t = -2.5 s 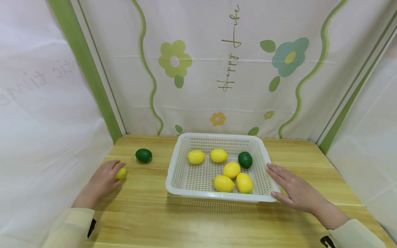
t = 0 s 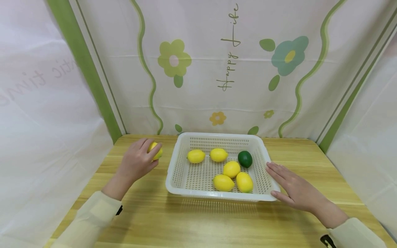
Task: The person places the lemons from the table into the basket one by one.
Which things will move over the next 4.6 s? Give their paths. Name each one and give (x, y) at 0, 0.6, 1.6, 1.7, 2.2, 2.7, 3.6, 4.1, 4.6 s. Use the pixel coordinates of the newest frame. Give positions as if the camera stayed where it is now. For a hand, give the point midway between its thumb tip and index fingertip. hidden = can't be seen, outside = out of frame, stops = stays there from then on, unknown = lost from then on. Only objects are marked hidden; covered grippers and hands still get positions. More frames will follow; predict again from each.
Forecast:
yellow lemon: (154, 151) (168, 149) (191, 153) (193, 153) (200, 155) (205, 157) (205, 160) (204, 163) (204, 166)
left hand: (156, 151) (171, 150) (194, 154) (196, 155) (203, 157) (207, 159) (208, 162) (206, 165) (206, 169)

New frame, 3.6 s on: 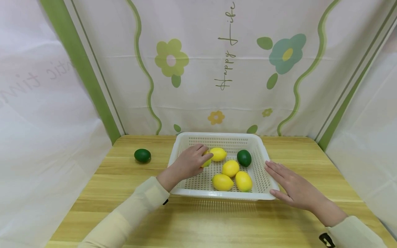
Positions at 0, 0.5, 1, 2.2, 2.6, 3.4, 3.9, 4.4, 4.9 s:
yellow lemon: (204, 160) (203, 163) (203, 166) (216, 166) stops
left hand: (207, 162) (205, 164) (205, 168) (204, 169) (203, 168) (202, 165) (197, 161) (190, 157) (176, 151)

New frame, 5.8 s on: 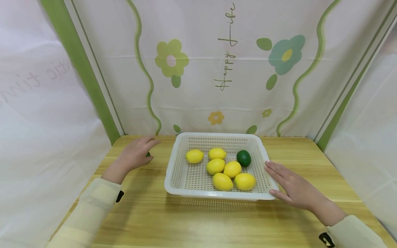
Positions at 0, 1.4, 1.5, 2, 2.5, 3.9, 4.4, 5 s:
left hand: (154, 149) (144, 157) (144, 158) (146, 158) (146, 158) (145, 157) (146, 153) (144, 151)

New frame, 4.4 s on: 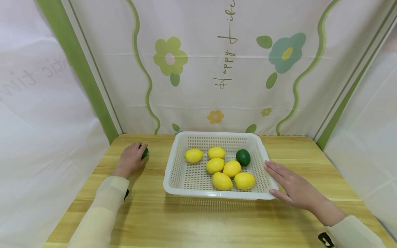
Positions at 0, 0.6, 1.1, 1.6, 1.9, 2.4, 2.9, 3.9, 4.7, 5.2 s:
green lemon: (142, 152) (142, 150) (141, 150) (143, 151) (143, 150) (145, 150) (149, 149) (162, 149) (176, 153) (186, 157)
left hand: (145, 152) (143, 150) (142, 151) (144, 151) (144, 151) (146, 151) (150, 150) (165, 150) (179, 154) (190, 160)

